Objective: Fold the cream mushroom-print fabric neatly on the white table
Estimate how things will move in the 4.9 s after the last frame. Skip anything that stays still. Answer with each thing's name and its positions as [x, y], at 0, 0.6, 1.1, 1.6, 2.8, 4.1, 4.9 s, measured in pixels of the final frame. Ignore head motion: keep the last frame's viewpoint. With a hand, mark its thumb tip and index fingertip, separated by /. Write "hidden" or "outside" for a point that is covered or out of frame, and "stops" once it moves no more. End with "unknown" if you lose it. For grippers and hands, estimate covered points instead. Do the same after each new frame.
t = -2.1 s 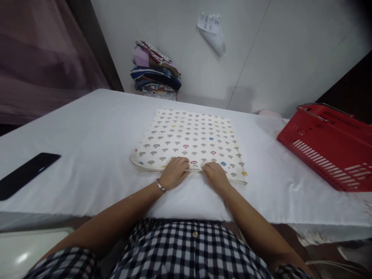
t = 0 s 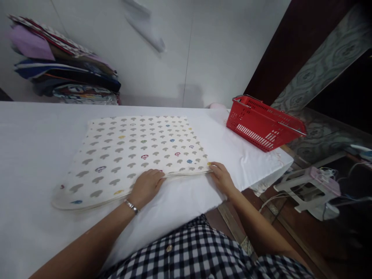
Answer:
left hand: [164, 178]/[165, 178] [164, 179]/[165, 178] [164, 180]/[164, 179] [164, 180]/[164, 179] [165, 179]/[165, 178] [183, 171]/[187, 170] [183, 171]/[186, 170]
right hand: [212, 173]/[208, 167] [210, 166]/[209, 160] [208, 168]/[211, 165] [207, 161]/[211, 167] [212, 165]/[213, 166] [211, 163]/[215, 168] [215, 174]/[215, 173]

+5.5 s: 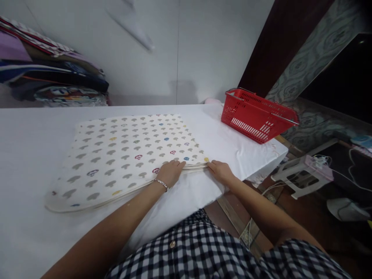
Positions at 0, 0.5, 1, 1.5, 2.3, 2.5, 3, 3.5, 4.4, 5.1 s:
left hand: [179, 169]/[184, 166] [190, 170]/[193, 170] [188, 168]/[192, 169] [189, 168]/[191, 169] [193, 170]/[193, 171] [193, 170]/[193, 172] [192, 169]/[192, 171] [192, 170]/[193, 171] stops
right hand: [209, 168]/[208, 168] [209, 167]/[208, 167] [205, 171]/[204, 173] [201, 169]/[201, 172] [205, 172]/[202, 171] [205, 170]/[202, 168] [205, 169]/[202, 168] [205, 169]/[202, 169] [209, 165]/[204, 161] [211, 167]/[209, 162]

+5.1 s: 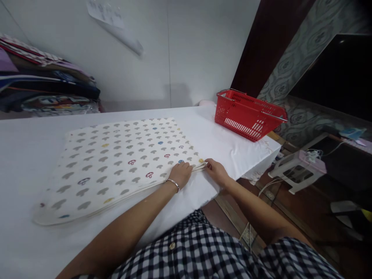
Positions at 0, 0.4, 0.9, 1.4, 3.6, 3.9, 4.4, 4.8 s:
cream mushroom-print fabric: [122, 159] [122, 158] [122, 158] [123, 159] [138, 159] [136, 162] stops
left hand: [190, 171]/[190, 171] [195, 170]/[200, 165] [198, 169]/[203, 164] [198, 170]/[203, 166] [37, 241]/[32, 223] [38, 240]/[32, 229] [38, 232]/[46, 235] [44, 236]/[44, 241]
right hand: [206, 168]/[204, 163] [208, 168]/[205, 162] [206, 166]/[207, 160] [205, 162]/[207, 157] [178, 174]/[176, 169] [105, 208]/[100, 211] [50, 232]/[46, 234] [55, 220]/[51, 223]

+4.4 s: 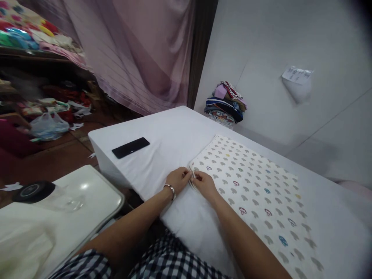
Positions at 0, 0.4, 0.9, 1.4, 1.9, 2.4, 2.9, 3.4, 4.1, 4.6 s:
left hand: [191, 173]/[189, 176] [189, 176]/[187, 178] [192, 175]/[187, 176] [192, 175]/[188, 174] [188, 171]/[185, 175] [188, 171]/[186, 175] [189, 170]/[187, 175] [189, 171]/[186, 175] [193, 169]/[190, 174] [192, 164]/[192, 167]
right hand: [193, 178]/[190, 177] [198, 175]/[195, 174] [197, 175]/[195, 175] [197, 175]/[195, 176] [194, 177]/[191, 176] [193, 177]/[190, 177] [191, 178]/[188, 178] [191, 179]/[188, 178] [196, 170]/[196, 174] [197, 166]/[198, 171]

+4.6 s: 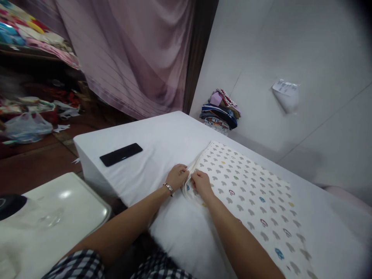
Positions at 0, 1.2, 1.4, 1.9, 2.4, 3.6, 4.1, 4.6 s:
left hand: [187, 172]/[188, 176] [188, 171]/[187, 175] [189, 171]/[187, 175] [188, 179]/[183, 186] [187, 179]/[184, 186] stops
right hand: [192, 175]/[193, 181] [196, 202]/[194, 199] [192, 196]/[192, 197] [190, 191]/[191, 195] [188, 193]/[189, 197] [190, 187]/[189, 185] [191, 185]/[189, 188] [184, 190]/[187, 187]

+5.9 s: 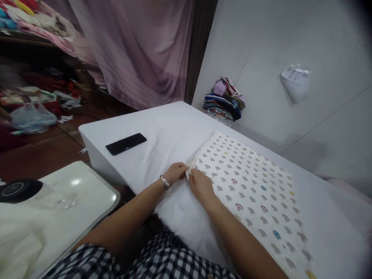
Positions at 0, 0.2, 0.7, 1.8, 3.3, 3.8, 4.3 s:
cream mushroom-print fabric: [249, 184] [250, 185] [250, 185] [252, 187] [233, 177] [232, 178] [242, 178]
left hand: [189, 167]/[186, 171] [190, 167]/[186, 171] [194, 166]/[187, 171] [184, 169]/[184, 163] unknown
right hand: [191, 175]/[191, 175] [191, 176]/[190, 175] [189, 177]/[189, 174] [201, 203]/[198, 190] [291, 225]/[294, 217] [298, 246]/[306, 245] [305, 263]/[312, 257]

